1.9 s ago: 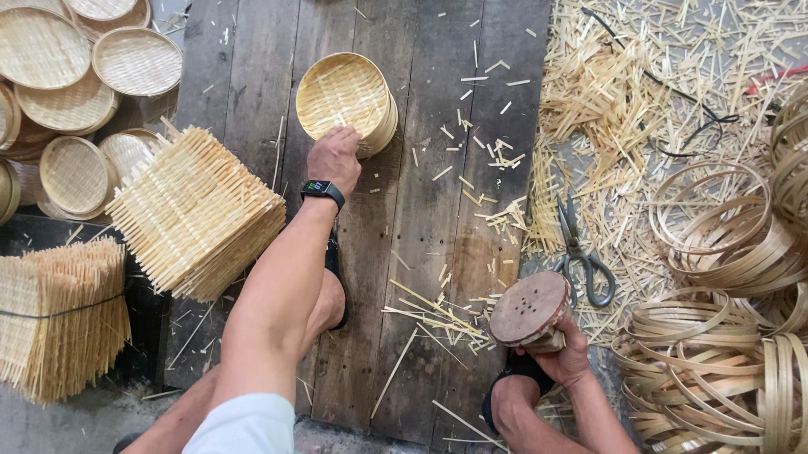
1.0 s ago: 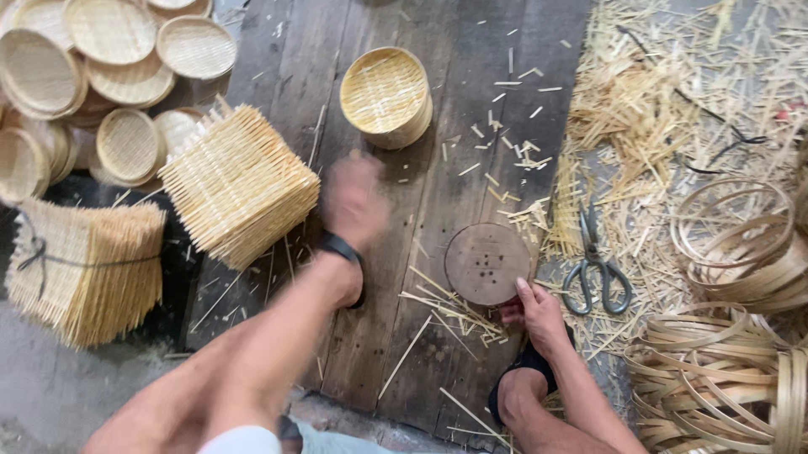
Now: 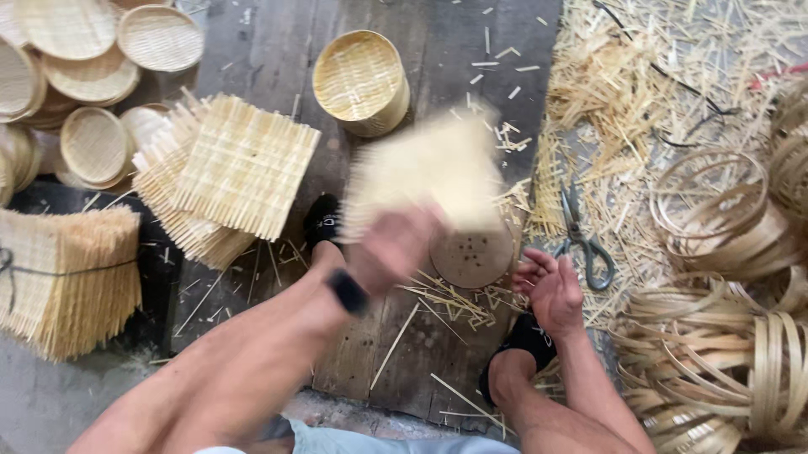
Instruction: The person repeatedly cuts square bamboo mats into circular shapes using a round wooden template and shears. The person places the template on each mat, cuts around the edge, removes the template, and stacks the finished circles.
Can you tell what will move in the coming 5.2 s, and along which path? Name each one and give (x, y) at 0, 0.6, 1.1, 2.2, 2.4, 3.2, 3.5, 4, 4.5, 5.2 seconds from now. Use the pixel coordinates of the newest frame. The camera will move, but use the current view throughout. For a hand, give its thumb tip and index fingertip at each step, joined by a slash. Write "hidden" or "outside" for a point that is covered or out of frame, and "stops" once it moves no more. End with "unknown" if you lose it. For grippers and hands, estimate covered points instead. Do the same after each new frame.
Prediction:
woven bamboo mat: (423, 177) (473, 252) stops
thin bamboo ring: hidden hidden hidden hidden (713, 204) (534, 325) (520, 325) (495, 195) (488, 261) (475, 249)
left hand: (419, 231)/(439, 217) (431, 246)/(422, 234) (411, 243)/(384, 222) (374, 224)/(352, 205) (389, 225)/(370, 202) (483, 211)/(505, 250) (478, 195)/(471, 260) (407, 171)/(429, 176) (456, 202)/(437, 223) (434, 230)/(433, 221)
right hand: (568, 258)/(529, 255) (508, 264)/(512, 259) (655, 244)/(663, 238) (621, 241)/(625, 237) (639, 219)/(643, 216) (521, 267)/(514, 241) (506, 263)/(496, 246) (596, 207)/(557, 220) (544, 220)/(564, 252) (518, 249)/(524, 239)

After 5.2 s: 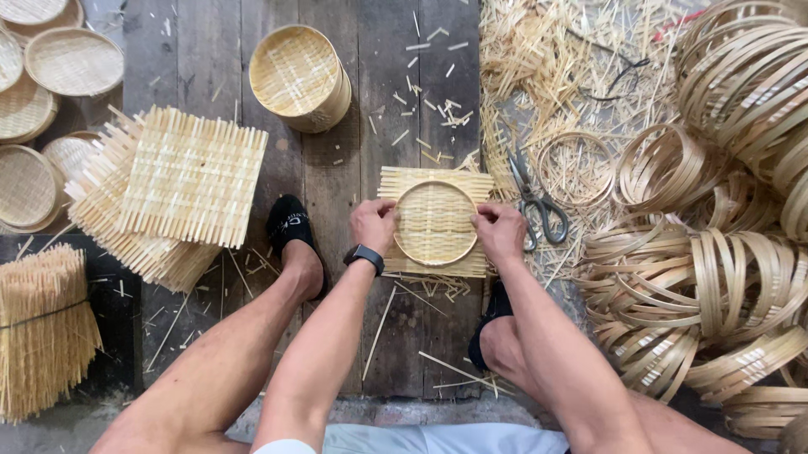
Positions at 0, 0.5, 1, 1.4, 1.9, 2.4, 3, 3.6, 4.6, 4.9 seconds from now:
woven bamboo mat: (436, 222) (436, 222) (436, 222) (436, 222) (446, 213) (443, 223) (438, 227) (472, 201) (444, 211) (438, 213)
thin bamboo ring: (436, 223) (431, 221) (434, 225) (435, 226) (443, 232) (442, 238) (434, 237) (462, 199) (431, 222) (428, 221)
large metal shears: (533, 202) (533, 202) (533, 202) (533, 202) (533, 202) (533, 202) (533, 202) (533, 202) (519, 237) (483, 250)
left hand: (394, 212)/(392, 204) (392, 211)/(387, 202) (395, 217)/(389, 208) (396, 217)/(390, 207) (439, 191)/(438, 182) (435, 191)/(433, 192) (434, 190)/(427, 198) (440, 212)/(441, 195) (439, 241)/(421, 190) (440, 242)/(419, 200)
right hand: (475, 216)/(480, 206) (470, 214)/(476, 207) (472, 218)/(480, 211) (474, 219)/(481, 212) (409, 276)/(415, 219) (430, 233)/(430, 211) (442, 195)/(439, 197) (601, 230)/(608, 232) (500, 259)/(508, 260) (464, 267)/(471, 280)

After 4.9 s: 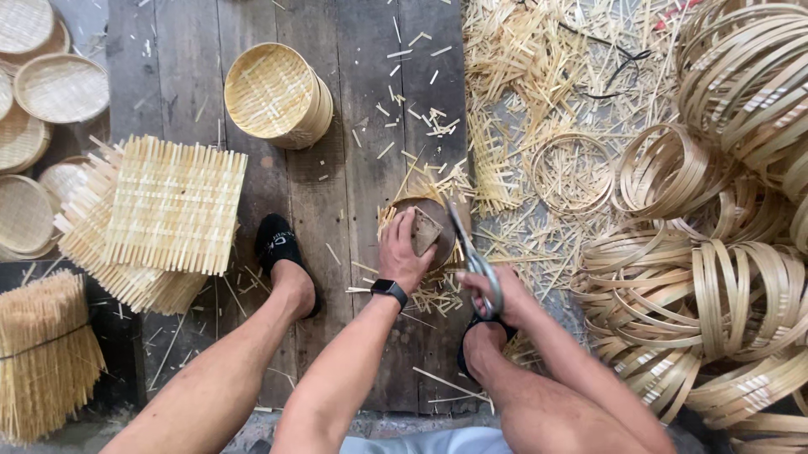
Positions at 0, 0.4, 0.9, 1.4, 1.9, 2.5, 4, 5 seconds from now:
thin bamboo ring: (420, 230) (426, 231) (433, 238) stops
large metal shears: (475, 261) (500, 253) (495, 235) (494, 236) (499, 239) (492, 231) (493, 233) (484, 228)
left hand: (434, 250)/(409, 208) (437, 253)/(425, 209) (435, 261)/(436, 216) (449, 259)/(445, 220) (435, 274)/(442, 224) (435, 261)/(426, 212) (451, 260)/(424, 213) (426, 271)/(448, 233)
right hand: (457, 277)/(465, 289) (491, 269)/(521, 255) (500, 249)/(524, 238) (508, 244)/(524, 238) (513, 245)/(526, 243) (494, 247)/(517, 230) (504, 243)/(523, 234) (503, 245)/(520, 234)

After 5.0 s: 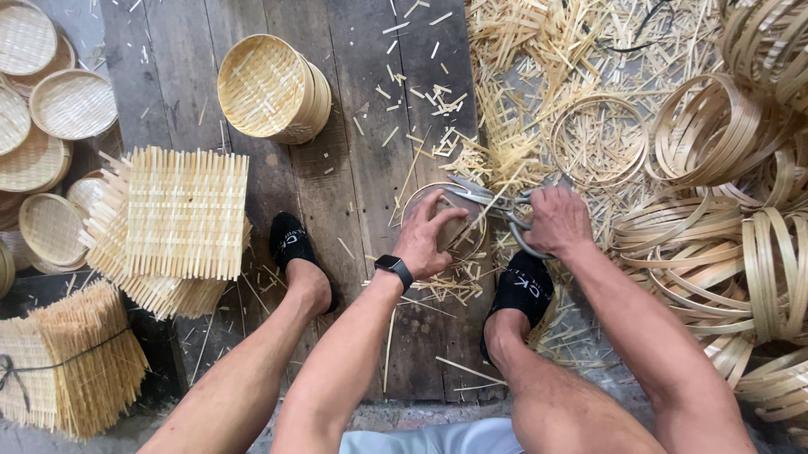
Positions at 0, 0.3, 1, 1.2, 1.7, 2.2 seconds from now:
round wooden template: (446, 223) (444, 224) (457, 251) (453, 244) (445, 239) (441, 232)
thin bamboo ring: (444, 222) (444, 224) (457, 243) (454, 243) (445, 239) (441, 232)
large metal shears: (504, 206) (534, 190) stops
left hand: (444, 256)/(464, 214) (432, 206)/(414, 178) (446, 211)/(441, 203) (424, 209)/(425, 205) (423, 243)/(429, 242) (435, 258)/(438, 254)
right hand: (526, 221)/(544, 208) (535, 217)/(563, 209) (488, 224)/(492, 221) (490, 239)/(488, 238) (484, 238)/(487, 241) (476, 252)/(479, 255)

